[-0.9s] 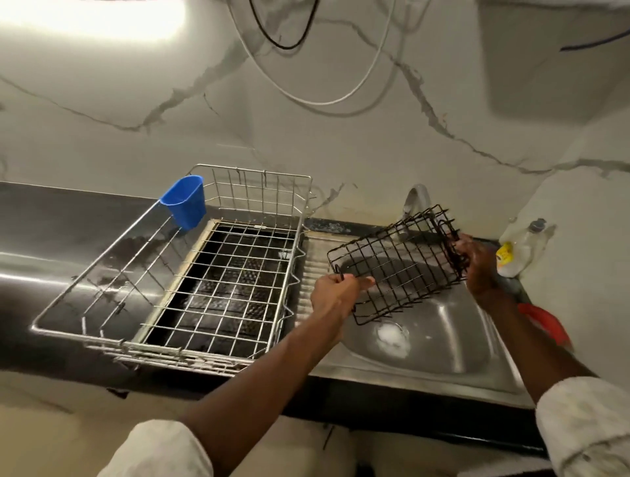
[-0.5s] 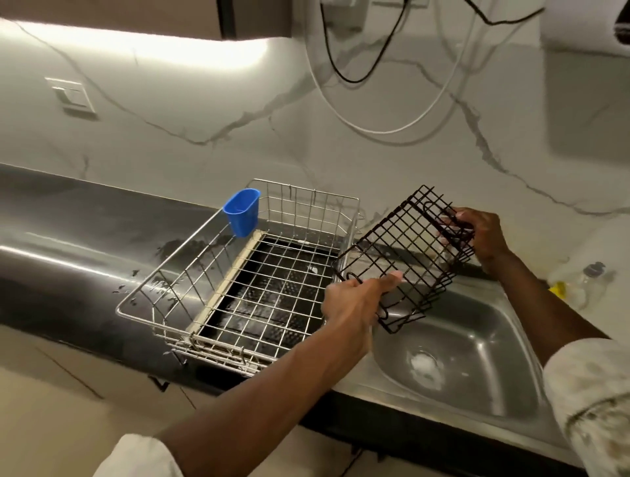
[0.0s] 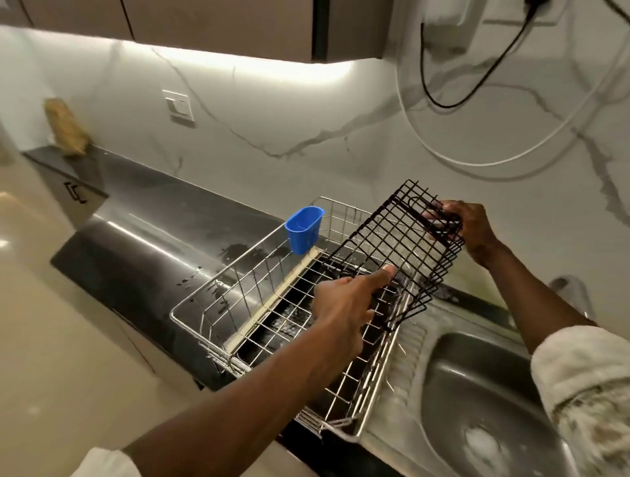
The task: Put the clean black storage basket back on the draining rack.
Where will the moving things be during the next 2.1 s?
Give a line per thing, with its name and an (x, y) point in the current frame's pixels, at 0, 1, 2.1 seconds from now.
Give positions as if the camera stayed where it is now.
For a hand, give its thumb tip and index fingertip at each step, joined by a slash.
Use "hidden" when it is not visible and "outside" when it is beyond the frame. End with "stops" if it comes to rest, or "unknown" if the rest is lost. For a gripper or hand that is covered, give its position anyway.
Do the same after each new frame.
black wire storage basket: (396, 252) (324, 286) (323, 299)
left hand: (396, 271)/(372, 281) (311, 299)/(310, 303) (311, 318)/(305, 324)
right hand: (444, 208)/(431, 210) (343, 240)/(342, 252) (339, 260)/(342, 268)

